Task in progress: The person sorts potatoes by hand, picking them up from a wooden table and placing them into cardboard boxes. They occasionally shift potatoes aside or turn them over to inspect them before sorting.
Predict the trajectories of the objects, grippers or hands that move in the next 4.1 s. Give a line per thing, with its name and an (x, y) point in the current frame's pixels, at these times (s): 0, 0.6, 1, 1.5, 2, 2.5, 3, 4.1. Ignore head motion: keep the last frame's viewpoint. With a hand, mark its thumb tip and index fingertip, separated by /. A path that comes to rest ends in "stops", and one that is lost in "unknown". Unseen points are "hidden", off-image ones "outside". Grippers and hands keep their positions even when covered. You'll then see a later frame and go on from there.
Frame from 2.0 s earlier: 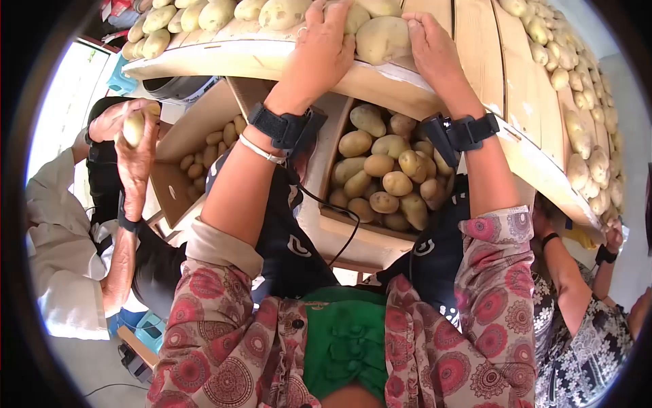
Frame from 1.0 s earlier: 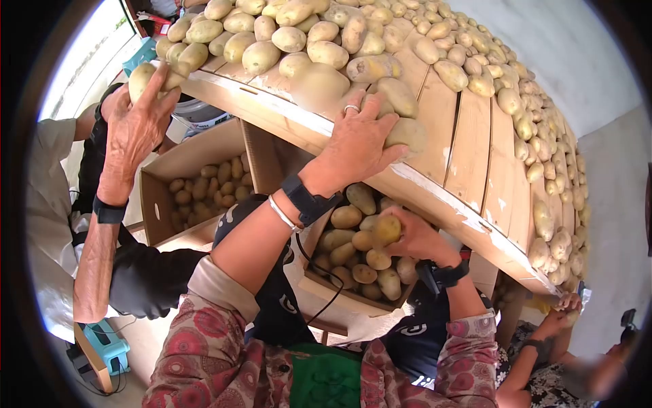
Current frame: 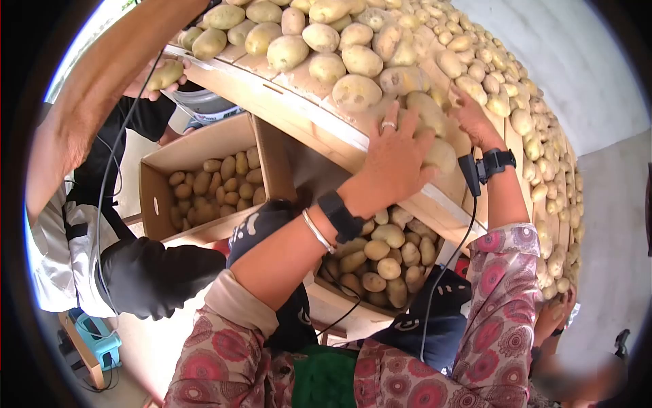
small pale oval potato: (388, 268) (388, 268) (386, 267) (478, 203) (476, 137) (454, 137) stops
brownish round potato: (415, 277) (415, 277) (415, 277) (415, 277) (415, 277) (415, 277) (415, 280) (472, 204)
left hand: (433, 168)/(430, 132) (430, 144)/(430, 131) (438, 136)/(409, 151) (429, 126)/(425, 125) (430, 146)/(433, 135) (423, 150)/(429, 132) (429, 153)/(432, 140) (424, 147)/(432, 135)
right hand: (448, 109)/(451, 88) (409, 258)/(407, 250) (392, 274)/(391, 261) (483, 214)/(477, 184) (476, 144)/(487, 130) (477, 155)/(476, 144) (418, 268)/(420, 257) (488, 196)/(492, 182)

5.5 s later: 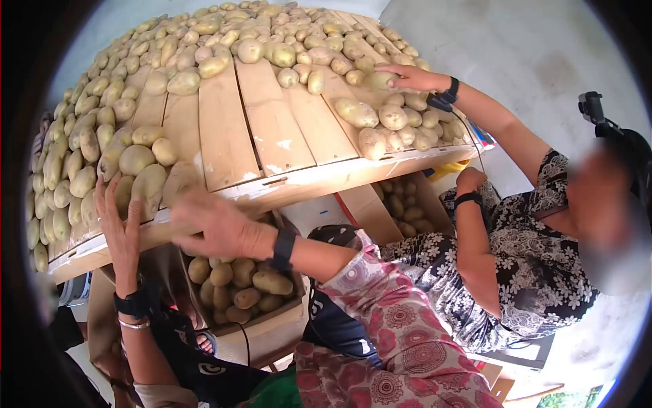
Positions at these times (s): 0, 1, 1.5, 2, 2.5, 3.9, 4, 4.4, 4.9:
small tan oval potato: (221, 273) (210, 276) (223, 123) (198, 142) (183, 98) stops
yellow-green oval potato: (218, 256) (218, 256) (218, 256) (218, 256) (218, 256) (213, 262) (210, 273) (200, 164) (193, 151)
left hand: (133, 196)/(117, 177) (126, 199)/(115, 185) (137, 199)/(126, 183) (126, 206)/(117, 191) (126, 208)/(116, 195) (119, 205)/(111, 191) (117, 202)/(109, 190) unknown
right hand: (184, 242)/(176, 222) (221, 281)/(207, 274) (207, 127)/(213, 110) (186, 147)/(178, 139) (194, 142)/(196, 132) (222, 274)/(215, 256) (219, 283)/(207, 262) (201, 125)/(165, 149) (183, 129)/(198, 104)

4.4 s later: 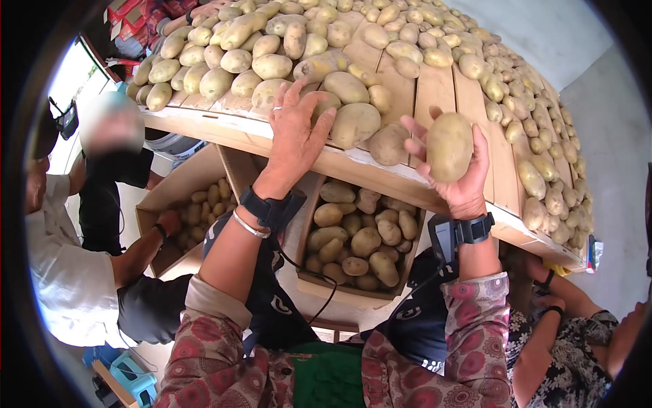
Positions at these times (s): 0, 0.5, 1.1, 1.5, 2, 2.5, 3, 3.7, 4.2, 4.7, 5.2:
yellow-green oval potato: (449, 147) (427, 126) (409, 110) stops
large round potato: (366, 242) (366, 242) (366, 242) (366, 242) (366, 242) (360, 244) (430, 173) (427, 148) (427, 145) (427, 151) (427, 151)
right hand: (476, 122)/(428, 110) (432, 103)/(444, 89) (427, 105)/(428, 99) (423, 109)/(419, 111) (360, 238)/(356, 232) (367, 254)/(362, 237) (446, 165)/(430, 150) (433, 148)/(446, 133) (413, 162)/(433, 127) (435, 152)/(461, 122) (347, 273)/(342, 267)

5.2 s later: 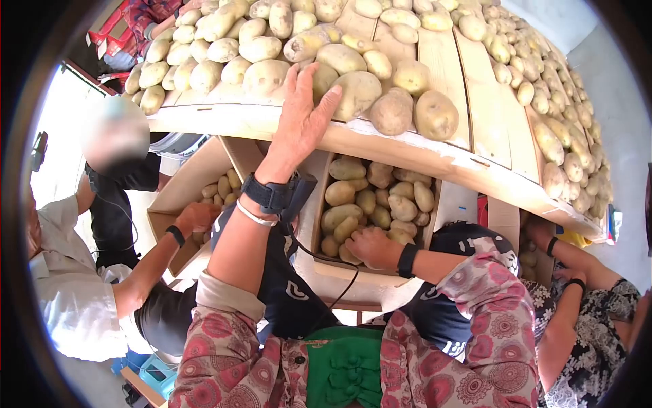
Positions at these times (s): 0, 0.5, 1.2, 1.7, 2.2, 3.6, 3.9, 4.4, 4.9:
brown scarred potato: (365, 239) (357, 232) (388, 43) (390, 45) stops
pale lumpy potato: (401, 208) (401, 208) (401, 208) (401, 208) (403, 202) (422, 48) stops
left hand: (337, 90)/(317, 64) (338, 86)/(319, 60) (329, 86)/(311, 59) (321, 87)/(307, 65) (307, 80)/(298, 59) (324, 85)/(313, 64) (330, 88)/(318, 68) (338, 87)/(326, 63) (288, 86)/(278, 62)
right hand: (363, 252)/(358, 247) (364, 243)/(351, 224) (392, 44)/(390, 33) (438, 87)/(413, 81) (404, 197)/(421, 179) (422, 52)/(422, 39) (420, 53)/(422, 40) (415, 44)/(419, 35) (449, 155)/(436, 153)

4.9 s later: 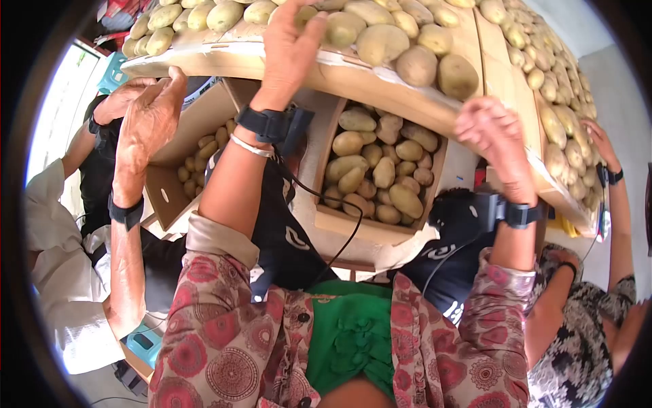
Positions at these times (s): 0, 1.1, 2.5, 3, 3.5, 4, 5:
large long potato: (405, 201) (525, 192) (521, 155) (527, 160) (529, 158) (529, 156) (518, 155)
left hand: (327, 25)/(318, 3) (236, 122)/(237, 117) (293, 127)/(293, 131) (332, 128)/(333, 130) (336, 124)/(336, 125) (392, 143)/(393, 143) (393, 143)/(394, 143)
right hand: (478, 110)/(465, 106) (537, 190)/(525, 155) (528, 172)/(516, 138) (524, 176)/(527, 139) (526, 172)/(528, 139) (530, 170)/(526, 135) (521, 175)/(521, 131)

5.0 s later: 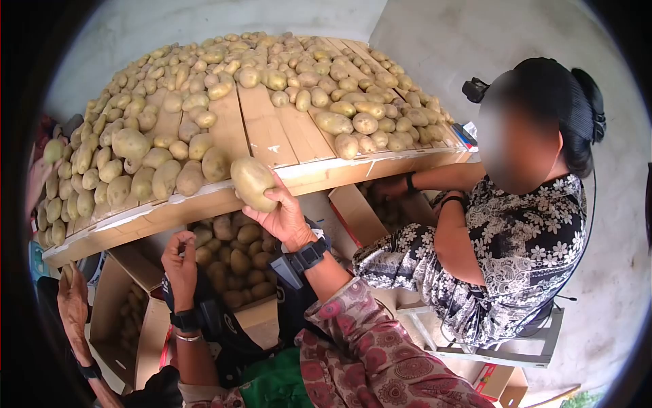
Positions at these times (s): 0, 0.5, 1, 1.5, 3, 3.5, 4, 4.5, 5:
large long potato: (254, 184) (253, 186) (271, 175) (227, 119) (217, 132) stops
left hand: (191, 240)/(192, 239) (192, 241)/(193, 239) (185, 245)/(186, 242) (147, 264)/(149, 262) unknown
right hand: (267, 193)/(260, 164) (268, 195)/(259, 164) (290, 174)/(264, 162) (223, 116)/(230, 100) (416, 91)/(406, 97) (425, 95)/(419, 94) (437, 108)/(431, 104) outside/(457, 392) (199, 233)/(200, 238)

